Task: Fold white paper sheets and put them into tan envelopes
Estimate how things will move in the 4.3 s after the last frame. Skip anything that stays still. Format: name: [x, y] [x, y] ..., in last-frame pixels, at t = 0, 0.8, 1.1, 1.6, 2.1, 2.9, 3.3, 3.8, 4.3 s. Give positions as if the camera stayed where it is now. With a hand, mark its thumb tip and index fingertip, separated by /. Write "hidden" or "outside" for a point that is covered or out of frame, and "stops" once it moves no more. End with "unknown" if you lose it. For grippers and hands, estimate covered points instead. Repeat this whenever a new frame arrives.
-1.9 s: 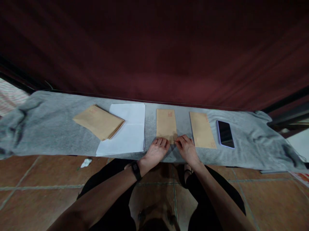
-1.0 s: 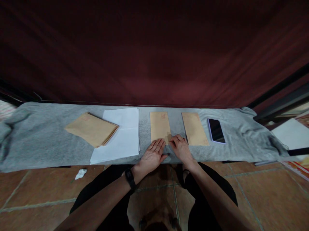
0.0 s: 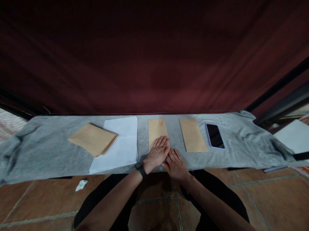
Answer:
left hand: [168, 149]/[169, 141] [166, 128]/[166, 122] [165, 137]/[166, 131] [165, 165]/[162, 151] [162, 162]/[156, 149] [168, 135]/[167, 127] unknown

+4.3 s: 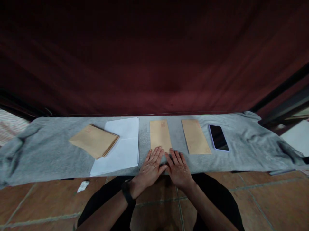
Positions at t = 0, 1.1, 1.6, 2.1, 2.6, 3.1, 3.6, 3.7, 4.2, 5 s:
tan envelope: [160, 135] [160, 136] [159, 135] [173, 129] [165, 136] [162, 138] stops
left hand: [166, 167]/[165, 152] [154, 152]/[150, 140] [156, 151]/[156, 149] [160, 148]/[161, 146] [161, 152]/[161, 147] [154, 153]/[155, 147] [173, 171]/[173, 154] [173, 171]/[173, 155] [175, 174]/[174, 156] [172, 176]/[170, 158]
right hand: [167, 166]/[165, 154] [163, 164]/[164, 152] [163, 158]/[164, 149] [174, 147]/[171, 149] [165, 156]/[161, 159] [165, 160]/[162, 149] [167, 143]/[166, 133] [166, 137]/[166, 128] [162, 131]/[161, 124] [158, 152]/[153, 148]

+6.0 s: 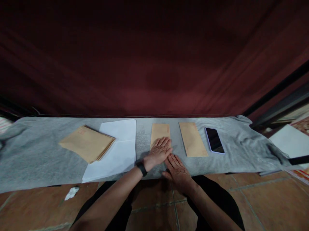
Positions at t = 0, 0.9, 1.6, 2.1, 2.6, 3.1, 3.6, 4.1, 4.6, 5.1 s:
tan envelope: [161, 139] [161, 140] [161, 139] [164, 138] [166, 137] [163, 137] [163, 138] [162, 139] [162, 136] [169, 132]
left hand: [171, 149]/[170, 141] [163, 158]/[162, 147] [158, 160]/[159, 153] [156, 155]/[158, 147] [160, 151]/[158, 142] [165, 152]/[162, 150] [162, 152]/[156, 151] [163, 153]/[157, 151] [161, 153]/[157, 150] [169, 152]/[165, 149]
right hand: [164, 172]/[164, 159] [165, 171]/[165, 158] [171, 155]/[170, 155] [171, 151]/[175, 150] [173, 149]/[178, 147] [170, 150]/[173, 149] [175, 149]/[173, 148] [167, 147]/[167, 138] [175, 147]/[176, 143] [176, 150]/[178, 153]

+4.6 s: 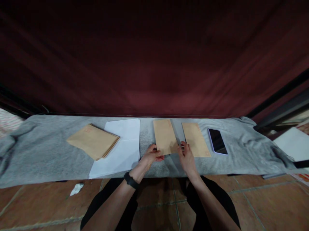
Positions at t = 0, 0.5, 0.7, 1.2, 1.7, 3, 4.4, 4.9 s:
tan envelope: [165, 136] [172, 132] [187, 130] [195, 138] stops
white paper sheet: [119, 145] [119, 145] [119, 145] [119, 145] [119, 145] [119, 145] [163, 141] [162, 141]
left hand: [165, 152]/[161, 150] [172, 151]/[169, 148] [169, 150]/[166, 148] [168, 152]/[166, 150] [167, 153]/[165, 152] [135, 166]/[136, 154] [166, 155]/[164, 145] [163, 150]/[163, 140]
right hand: [179, 147]/[179, 143] [180, 150]/[181, 153] [192, 147]/[194, 151] [200, 152]/[202, 154] [200, 152]/[201, 155] [167, 153]/[167, 154] [177, 147]/[176, 141] [166, 148]/[165, 140]

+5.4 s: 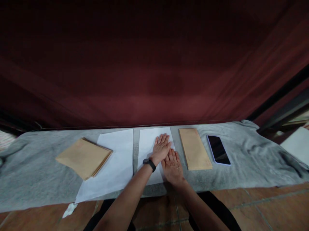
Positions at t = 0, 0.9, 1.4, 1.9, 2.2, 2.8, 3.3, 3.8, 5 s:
white paper sheet: [157, 153] [157, 154] [156, 153] [154, 156] [153, 158] [154, 158] [157, 155] [157, 153] [156, 156]
left hand: [169, 144]/[169, 137] [160, 183]/[160, 167] [158, 183]/[161, 168] [157, 186]/[153, 168] [154, 187]/[152, 169] [153, 195]/[148, 176] [158, 147]/[158, 138] [150, 142]/[147, 134] [154, 166]/[149, 155]
right hand: [163, 160]/[164, 151] [165, 168]/[165, 156] [160, 181]/[160, 165] [166, 181]/[170, 164] [170, 182]/[174, 165] [171, 196]/[174, 176] [157, 145]/[157, 139] [165, 140]/[169, 133] [166, 163]/[169, 151]

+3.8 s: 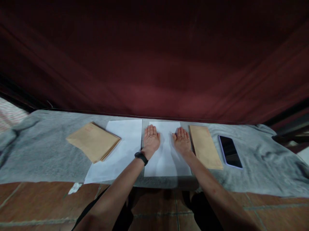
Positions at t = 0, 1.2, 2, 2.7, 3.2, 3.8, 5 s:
left hand: [159, 134]/[156, 126] [162, 159]/[157, 147] [152, 175]/[162, 167] [150, 174]/[154, 171] [152, 154]/[154, 154] [152, 147]/[148, 152] [150, 141]/[148, 141]
right hand: [174, 134]/[179, 128] [175, 157]/[179, 146] [182, 179]/[178, 166] [188, 175]/[182, 171] [186, 159]/[183, 157] [186, 153]/[187, 160] [182, 143]/[186, 144]

